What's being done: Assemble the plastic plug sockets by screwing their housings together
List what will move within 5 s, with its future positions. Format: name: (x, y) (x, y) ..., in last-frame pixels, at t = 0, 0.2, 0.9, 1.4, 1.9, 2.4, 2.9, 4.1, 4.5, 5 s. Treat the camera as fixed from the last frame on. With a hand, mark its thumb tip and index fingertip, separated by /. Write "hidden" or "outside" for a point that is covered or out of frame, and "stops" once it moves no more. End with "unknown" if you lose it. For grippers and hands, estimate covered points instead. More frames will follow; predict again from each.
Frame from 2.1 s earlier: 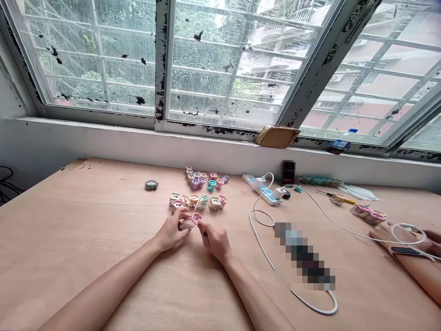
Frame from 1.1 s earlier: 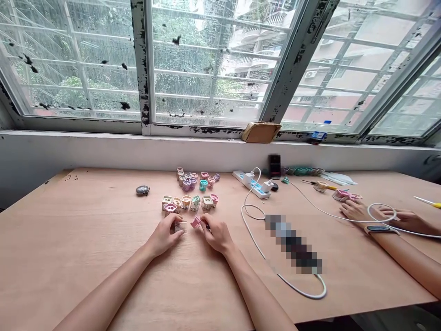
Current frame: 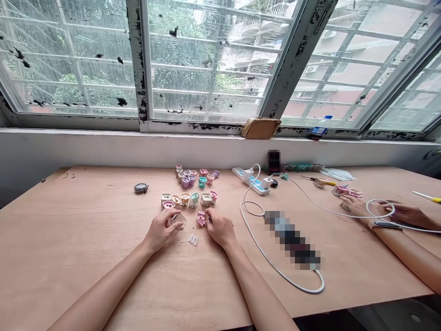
pink plastic housing: (201, 219) (201, 219) (201, 219) (199, 220) (197, 219) (185, 221) (177, 213) (176, 214) (177, 215) (170, 217)
clear plastic shell: (179, 221) (177, 220) (174, 215) (166, 211) (167, 213) hidden hidden hidden hidden hidden
red and purple screwdriver: hidden hidden hidden (206, 222) (205, 224) (209, 226) (214, 227) (223, 223) (211, 241) (210, 257)
clear socket with pink and cream top: (168, 206) (168, 206) (168, 206) (162, 199) stops
left hand: (182, 222)/(181, 215) (180, 219)/(181, 209) (178, 219)/(176, 213) (168, 212)/(166, 210) (168, 214)/(172, 211) (181, 227)/(186, 215) (176, 218)/(175, 222) (176, 219)/(176, 210) stops
right hand: (208, 216)/(204, 216) (208, 217)/(204, 216) (208, 219)/(203, 215) (205, 221)/(200, 216) (202, 219)/(197, 216) (197, 226)/(185, 222) (205, 217)/(201, 215) (220, 207)/(221, 226) (204, 228)/(211, 247) (206, 250)/(207, 259)

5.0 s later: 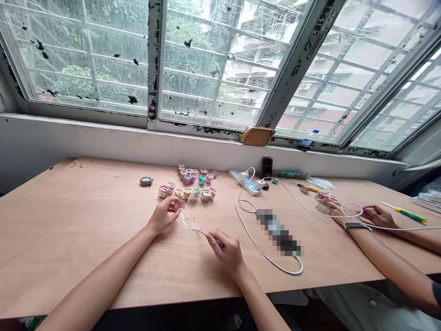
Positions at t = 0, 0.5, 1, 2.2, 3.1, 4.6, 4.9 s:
pink plastic housing: (176, 206) (179, 209) (182, 211) (185, 225) (188, 224) (187, 217) (188, 220)
small translucent plastic insert: (196, 227) (196, 227) (195, 224) (195, 228) (192, 224) (189, 216) (189, 219)
red and purple screwdriver: (212, 239) (208, 226) hidden hidden hidden hidden hidden
left hand: (180, 210)/(180, 203) (181, 213)/(182, 205) (182, 214)/(183, 206) (191, 235)/(189, 220) (190, 232)/(192, 219) (189, 226)/(186, 214) (189, 226)/(190, 213)
right hand: (209, 233)/(209, 241) (212, 227)/(209, 227) (192, 225)/(193, 224) (195, 229)/(198, 228) (194, 228)/(187, 218) (193, 229)/(192, 214) (195, 227)/(191, 218)

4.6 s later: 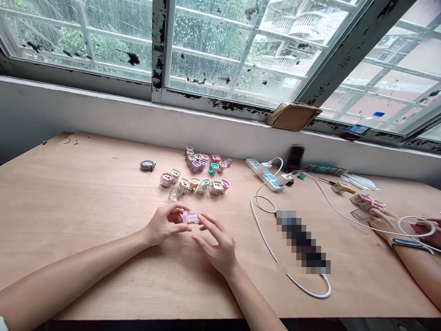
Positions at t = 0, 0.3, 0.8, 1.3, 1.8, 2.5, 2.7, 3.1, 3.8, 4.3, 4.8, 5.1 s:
pink plastic housing: (190, 218) (191, 221) (192, 226) (192, 228) (178, 202) (183, 211) (182, 211) (183, 212) (181, 199) stops
small translucent plastic insert: (192, 219) (193, 222) (194, 228) (194, 230) (180, 202) (185, 210) (185, 211) (185, 212) (183, 199) stops
red and purple screwdriver: hidden hidden (228, 239) (228, 239) (218, 228) (235, 206) (222, 192) (204, 203) (202, 203) (203, 203) (204, 202) (211, 200)
left hand: (192, 230)/(189, 212) (191, 230)/(194, 211) (192, 231)/(196, 223) (194, 236)/(195, 227) (184, 206)/(179, 200) (188, 214)/(184, 207) (188, 216)/(185, 209) (189, 216)/(187, 210) (184, 205)/(185, 192) (185, 204)/(185, 189) (186, 207)/(187, 193) (186, 205)/(185, 194)
right hand: (196, 233)/(197, 215) (199, 229)/(194, 220) (199, 229)/(190, 223) (198, 230)/(189, 227) (223, 226)/(227, 223) (236, 208)/(238, 206) (228, 186)/(226, 188) (208, 198)/(208, 202) (204, 201)/(204, 204) (207, 200)/(205, 203) (208, 198)/(207, 202) (217, 194)/(215, 199)

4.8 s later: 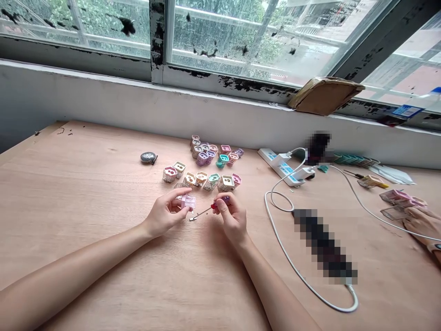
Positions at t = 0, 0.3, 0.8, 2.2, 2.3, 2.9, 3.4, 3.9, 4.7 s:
pink plastic housing: (186, 202) (186, 201) (191, 205) (196, 213) (195, 213) (193, 208) (194, 209) (195, 215) (197, 218)
small translucent plastic insert: (188, 202) (188, 201) (193, 205) (198, 214) (197, 213) (194, 209) (196, 209) (197, 215) (199, 219)
red and purple screwdriver: (214, 206) (222, 204) (228, 201) (231, 206) (235, 202) (233, 200) (233, 200) (237, 203) (231, 206)
small metal strip: (192, 219) (196, 214) (196, 210) (198, 217) (197, 217) hidden hidden hidden (198, 222)
left hand: (191, 209)/(192, 191) (190, 206)/(190, 193) (192, 212)/(193, 197) (193, 220)/(198, 218) (192, 219)/(197, 218) (191, 213)/(193, 208) (191, 215)/(193, 214) (193, 220)/(197, 219) (194, 224)/(200, 222)
right hand: (217, 198)/(215, 202) (229, 194)/(225, 199) (236, 194)/(230, 198) (235, 197)/(232, 201) (244, 194)/(238, 199) (235, 188)/(235, 199) (235, 189)/(235, 199) (242, 190)/(242, 202) (233, 193)/(233, 202)

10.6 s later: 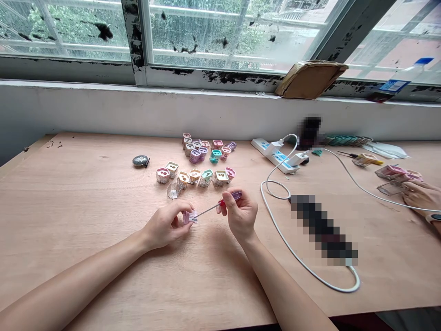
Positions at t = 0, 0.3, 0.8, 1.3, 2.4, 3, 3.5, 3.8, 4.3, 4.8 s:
pink plastic housing: (189, 217) (188, 217) (186, 221) (186, 219) (186, 218) (187, 216) (186, 217) (185, 214) (180, 202) (181, 203)
small translucent plastic insert: (192, 217) (192, 217) (189, 221) (189, 219) (190, 218) (191, 217) (190, 218) (189, 214) (183, 202) (183, 202)
red and purple screwdriver: (222, 203) (221, 204) (217, 206) (214, 207) (216, 209) (214, 210) (215, 206) (215, 202) (216, 198) (211, 199)
left hand: (189, 223)/(193, 214) (189, 222)/(192, 216) (188, 223)/(193, 219) (188, 220)/(193, 217) (189, 219)/(192, 217) (188, 219)/(192, 216) (188, 220)/(190, 215) (188, 219)/(190, 210) (183, 205)/(180, 198) (183, 205)/(180, 199)
right hand: (224, 191)/(226, 198) (221, 192)/(225, 199) (217, 197)/(219, 202) (208, 201)/(216, 205) (210, 203)/(220, 210) (210, 208)/(216, 209) (210, 203)/(217, 205) (212, 196)/(216, 199) (217, 188)/(218, 194) (209, 191)/(212, 196)

